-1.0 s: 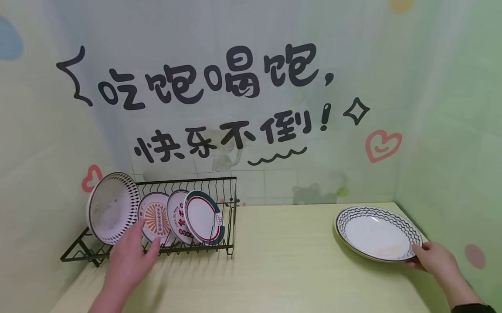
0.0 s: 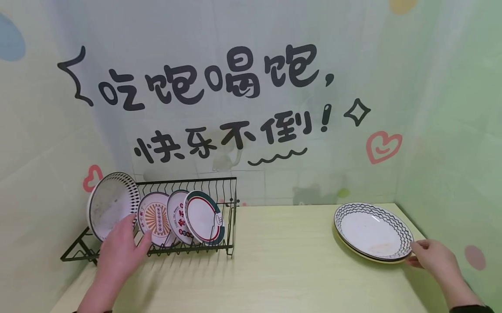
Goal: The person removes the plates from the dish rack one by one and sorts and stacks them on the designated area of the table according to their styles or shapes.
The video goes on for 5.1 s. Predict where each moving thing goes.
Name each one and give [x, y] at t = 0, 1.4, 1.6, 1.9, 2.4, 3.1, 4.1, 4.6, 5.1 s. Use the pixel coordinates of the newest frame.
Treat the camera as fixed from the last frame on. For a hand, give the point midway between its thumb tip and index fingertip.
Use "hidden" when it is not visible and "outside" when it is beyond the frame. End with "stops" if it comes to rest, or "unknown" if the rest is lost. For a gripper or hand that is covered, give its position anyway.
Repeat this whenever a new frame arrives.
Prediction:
left hand: [143, 220] [126, 208] [122, 208] [114, 206] [105, 205] [100, 212] [96, 220] stops
right hand: [403, 239] [391, 224] [388, 225] [382, 228] [374, 232] [367, 235] [352, 237] [347, 239] [342, 239]

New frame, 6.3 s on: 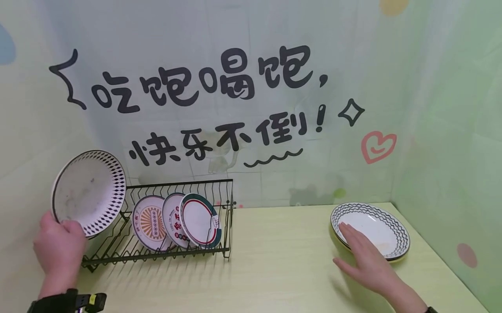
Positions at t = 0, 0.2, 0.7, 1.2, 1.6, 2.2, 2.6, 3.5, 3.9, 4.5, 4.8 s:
white plate with black diamond rim pattern: [89, 194] [90, 191] [101, 185] [117, 184] [133, 187] [156, 191] [174, 193] [210, 203] [226, 210] [241, 218] [250, 224]
left hand: [64, 218] [66, 216] [78, 211] [94, 209] [109, 210] [133, 216] [150, 214] [185, 222] [199, 223] [212, 228] [221, 233]
right hand: [329, 239] [328, 239] [326, 237] [323, 234] [318, 234] [314, 235] [309, 234] [302, 234] stops

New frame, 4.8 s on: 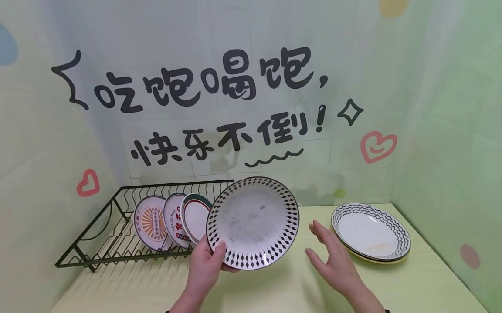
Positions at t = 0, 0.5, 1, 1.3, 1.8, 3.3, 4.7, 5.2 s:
white plate with black diamond rim pattern: [253, 223] [269, 235] [272, 239] [273, 239] [274, 237] [291, 229] [330, 232] [346, 232]
left hand: [224, 233] [237, 240] [240, 244] [240, 244] [240, 242] [236, 227] [192, 221] [185, 217]
right hand: [304, 232] [301, 234] [303, 239] [303, 239] [305, 235] [319, 229] [357, 239] [372, 241]

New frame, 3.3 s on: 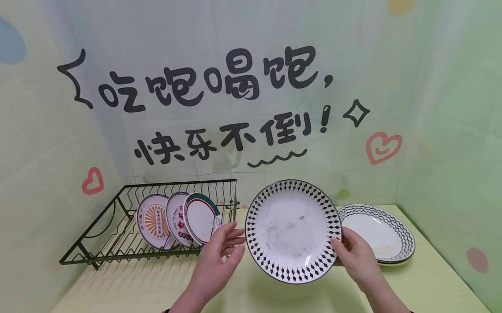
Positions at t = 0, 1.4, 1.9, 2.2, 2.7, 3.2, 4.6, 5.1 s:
white plate with black diamond rim pattern: [293, 231] [333, 234] [349, 234] [359, 232] [372, 232] [379, 232] hidden [378, 232]
left hand: [239, 230] [195, 223] [188, 219] [179, 220] [166, 222] [152, 222] [146, 216] [145, 212]
right hand: [322, 231] [360, 242] [375, 244] [385, 244] [397, 246] [404, 247] unknown

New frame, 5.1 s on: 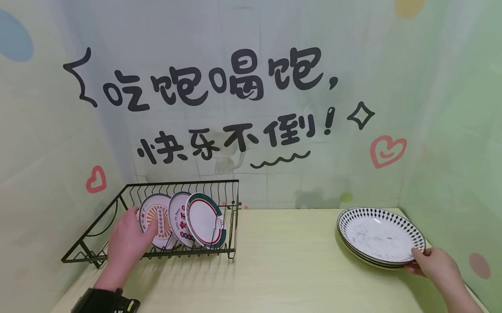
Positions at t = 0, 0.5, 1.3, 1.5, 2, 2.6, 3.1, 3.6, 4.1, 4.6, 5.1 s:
small plate with orange sunburst design: [160, 221] [160, 221] [160, 221] [160, 221] [160, 221] [160, 221] [160, 221] [160, 222] [160, 221] [151, 211] [146, 202]
left hand: [147, 211] [146, 212] [147, 212] [147, 212] [147, 213] [144, 217] [145, 221] [145, 226] [145, 223] [135, 214] [128, 207]
right hand: [404, 250] [407, 245] [406, 230] [403, 229] [388, 232] [382, 235] [375, 237] [372, 238] [370, 237] [367, 236] [363, 234]

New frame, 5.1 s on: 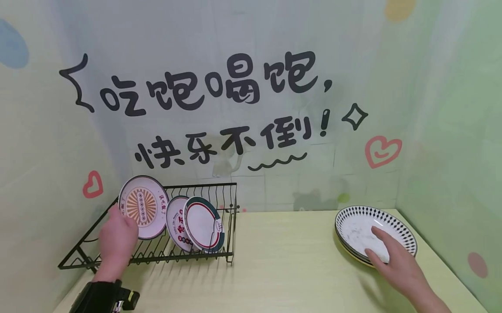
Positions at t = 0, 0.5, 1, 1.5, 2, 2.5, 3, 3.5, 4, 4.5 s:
small plate with orange sunburst design: [144, 207] [133, 195] [133, 191] [148, 193] [166, 200] [184, 207] [203, 214] [222, 220] [241, 230] [253, 237]
left hand: [126, 213] [114, 205] [111, 204] [125, 207] [143, 213] [158, 217] [177, 220] [196, 224] [215, 231] [225, 236]
right hand: [360, 236] [357, 235] [354, 235] [348, 237] [341, 237] [336, 238] [330, 237] [323, 234] [316, 233] [312, 236]

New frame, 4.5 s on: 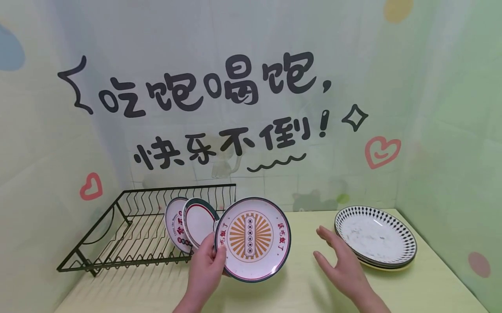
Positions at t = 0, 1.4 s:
small plate with orange sunburst design: [253, 239] [274, 257]
left hand: [224, 238] [243, 246]
right hand: [312, 237] [302, 241]

